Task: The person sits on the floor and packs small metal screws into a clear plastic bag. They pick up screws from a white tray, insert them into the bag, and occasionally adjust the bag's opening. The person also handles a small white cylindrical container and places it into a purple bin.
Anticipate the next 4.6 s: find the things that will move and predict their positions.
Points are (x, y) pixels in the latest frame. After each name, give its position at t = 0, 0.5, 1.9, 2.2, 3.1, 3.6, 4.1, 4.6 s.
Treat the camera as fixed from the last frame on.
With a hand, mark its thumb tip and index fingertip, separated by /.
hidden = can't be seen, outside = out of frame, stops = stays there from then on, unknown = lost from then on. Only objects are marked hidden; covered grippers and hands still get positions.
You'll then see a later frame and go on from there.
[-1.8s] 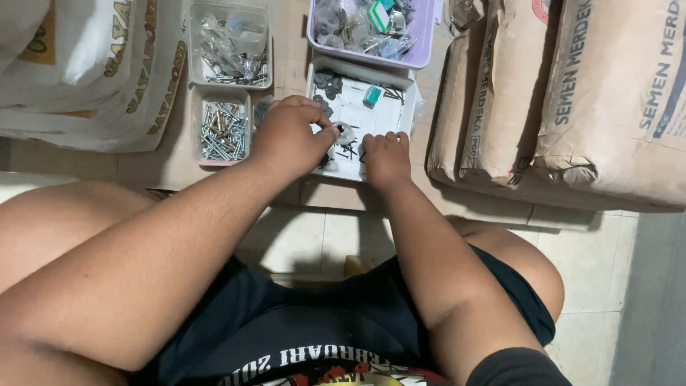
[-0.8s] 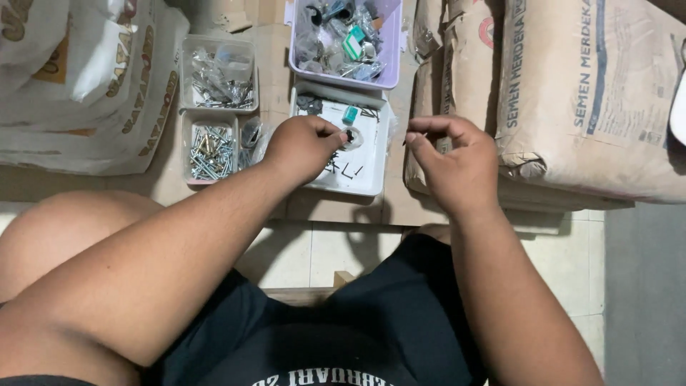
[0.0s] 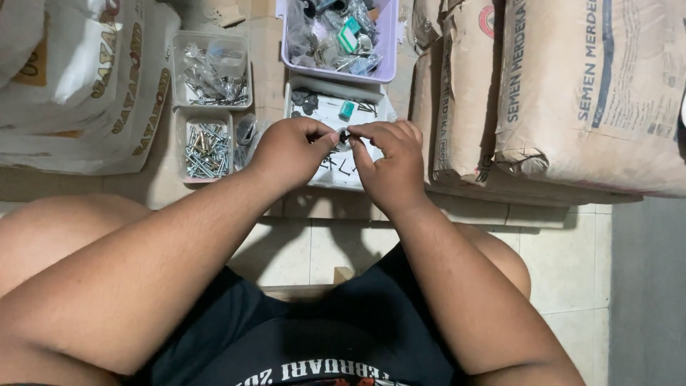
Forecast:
small clear plastic bag of black screws: (342, 138) (340, 141) (330, 153) (331, 157) (334, 140) (342, 148) (333, 142) (311, 127)
small black screw: hidden hidden (349, 174) (348, 168) (340, 139) hidden hidden hidden
left hand: (331, 133)/(335, 134) (327, 138)/(331, 137) (321, 155)/(321, 157) (322, 157)/(322, 159) (321, 138)/(321, 141) (333, 144)/(333, 148) (319, 135)/(319, 135) (295, 124)/(298, 122)
right hand: (356, 138)/(349, 126) (352, 139)/(351, 134) (361, 176)/(356, 174) (361, 175)/(359, 178) (352, 137)/(350, 142) (355, 145)/(355, 142) (345, 142)/(346, 140) (344, 139)/(342, 130)

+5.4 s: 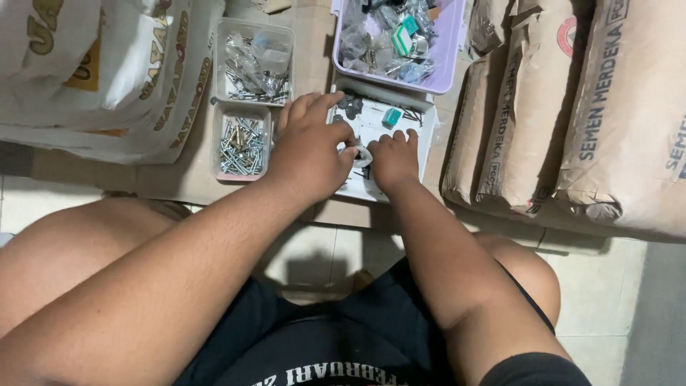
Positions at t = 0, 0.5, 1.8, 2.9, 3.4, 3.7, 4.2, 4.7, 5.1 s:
small clear plastic bag of black screws: (361, 157) (362, 147) (396, 164) (379, 176) (369, 173) (366, 179) (355, 155) (347, 155) (344, 153)
small black screw: hidden (377, 148) (402, 164) hidden hidden hidden hidden hidden hidden
left hand: (351, 151)/(348, 148) (349, 142)/(352, 138) (384, 157)/(384, 153) (375, 176)/(371, 169) (360, 172)/(353, 169) (357, 178)/(352, 173) (342, 153)/(336, 155) (332, 153)/(332, 152) (330, 155)/(330, 154)
right hand: (379, 156)/(373, 152) (383, 152)/(382, 151) (404, 168)/(413, 164) (388, 180)/(384, 172) (378, 179)/(374, 166) (376, 186)/(373, 169) (396, 158)/(396, 149) (390, 176)/(388, 168) (389, 175)/(384, 171)

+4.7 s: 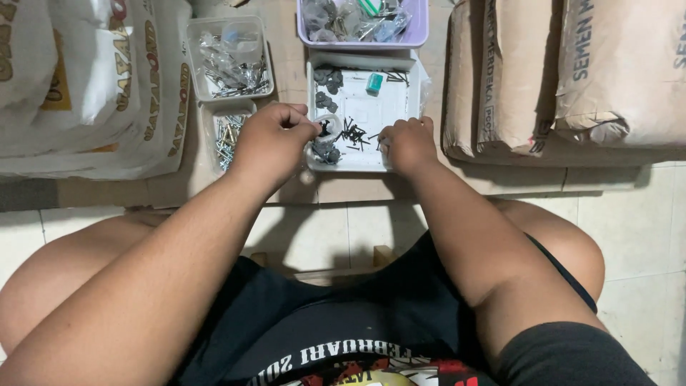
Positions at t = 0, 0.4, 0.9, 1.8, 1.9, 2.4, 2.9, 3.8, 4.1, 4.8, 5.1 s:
small clear plastic bag of black screws: (327, 129) (324, 127) (344, 112) (364, 127) (364, 128) (367, 121) (371, 126) (363, 147) (369, 140) (366, 150) (367, 145)
small black screw: hidden hidden (372, 104) (368, 121) (368, 121) hidden hidden hidden hidden hidden hidden
left hand: (311, 129)/(313, 129) (309, 131)/(310, 131) (332, 118)/(329, 116) (358, 130)/(354, 128) (359, 132)/(355, 129) (358, 129)/(355, 124) (364, 149)/(365, 108) (363, 162)/(364, 129) (366, 155)/(367, 133) (360, 158)/(362, 137) (358, 152)/(361, 130)
right hand: (387, 145)/(384, 137) (385, 144)/(380, 141) (377, 112)/(381, 88) (378, 117)/(379, 109) (375, 119)/(375, 110) (380, 122)/(379, 107) (395, 117)/(390, 110) (386, 137)/(376, 129) (398, 133)/(392, 122) (387, 147)/(380, 139) (387, 147)/(376, 133)

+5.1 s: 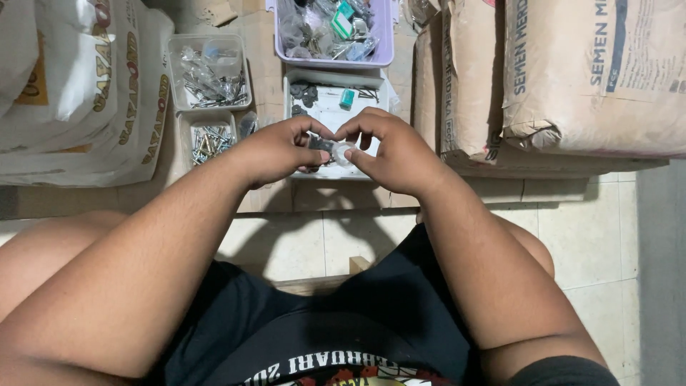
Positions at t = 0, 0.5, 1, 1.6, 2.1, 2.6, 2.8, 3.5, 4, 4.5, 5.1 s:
small clear plastic bag of black screws: (331, 150) (332, 153) (333, 147) (334, 151) (330, 142) (332, 151) (332, 152) (331, 153) (330, 173) (330, 204) (335, 194)
left hand: (323, 156)/(327, 137) (324, 150)/(329, 133) (329, 156)/(329, 145) (322, 151)/(321, 143) (317, 143)/(317, 136) (320, 151)/(319, 147) (322, 150)/(318, 147) (308, 161)/(320, 141) (323, 188)/(331, 158) (321, 218)/(330, 188) (326, 204)/(336, 176)
right hand: (349, 150)/(339, 137) (347, 153)/(345, 147) (346, 147)/(344, 137) (345, 152)/(338, 145) (343, 141)/(343, 140) (339, 157)/(341, 146) (342, 155)/(343, 144) (355, 146)/(351, 141) (355, 169)/(351, 151) (353, 199)/(355, 186) (362, 191)/(359, 185)

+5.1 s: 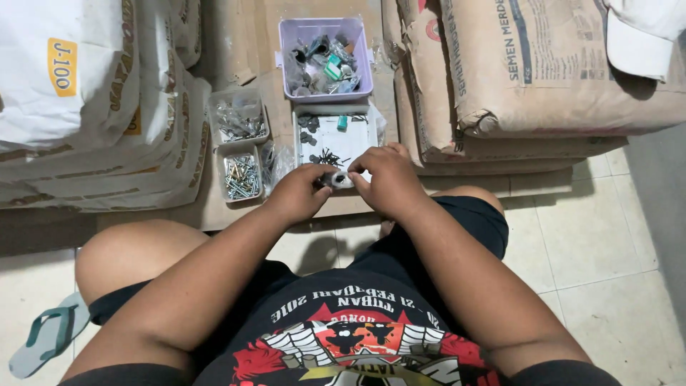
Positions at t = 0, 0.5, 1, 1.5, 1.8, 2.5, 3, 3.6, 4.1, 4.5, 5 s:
small clear plastic bag of black screws: (334, 180) (334, 156) (345, 142) (357, 127) (347, 135) (319, 161) (324, 161) (325, 160) (325, 154) (302, 145) (307, 143)
left hand: (328, 190)/(335, 169) (331, 168)/(334, 147) (352, 147)/(346, 141) (346, 126)/(342, 125) (336, 134)/(337, 130) (318, 173)/(315, 156) (317, 171)/(318, 154) (321, 168)/(318, 153) (320, 167)/(319, 151) (295, 156)/(295, 144) (300, 154)/(303, 139)
right hand: (353, 173)/(351, 170) (353, 146)/(355, 140) (360, 134)/(359, 133) (369, 126)/(368, 113) (360, 131)/(359, 120) (328, 168)/(326, 156) (334, 158)/(335, 146) (341, 153)/(343, 151) (325, 178)/(349, 125) (354, 161)/(357, 147) (352, 163)/(352, 164)

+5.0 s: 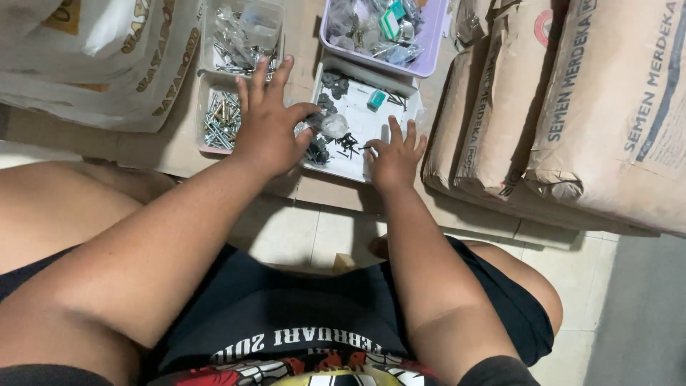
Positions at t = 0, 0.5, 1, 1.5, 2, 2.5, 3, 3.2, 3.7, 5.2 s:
small clear plastic bag of black screws: (327, 124) (327, 117) (338, 120) (362, 132) (366, 143) (359, 134) (329, 133) (326, 133) (341, 131) (372, 137)
small black screw: (366, 148) (365, 148) (376, 138) (398, 135) hidden hidden hidden hidden hidden hidden
left hand: (313, 136)/(323, 117) (313, 130)/(322, 110) (322, 132)/(329, 113) (348, 146)/(352, 128) (355, 161)/(355, 140) (343, 153)/(345, 131) (313, 143)/(316, 126) (312, 141)/(315, 124) (326, 136)/(332, 118) (355, 144)/(354, 131)
right hand: (367, 152)/(365, 153) (372, 152)/(370, 156) (381, 144)/(384, 143) (396, 144)/(402, 146) (384, 152)/(388, 135) (381, 148)/(397, 115) (340, 168)/(357, 135) (344, 157)/(353, 136) (351, 150)/(359, 145) (391, 148)/(391, 145)

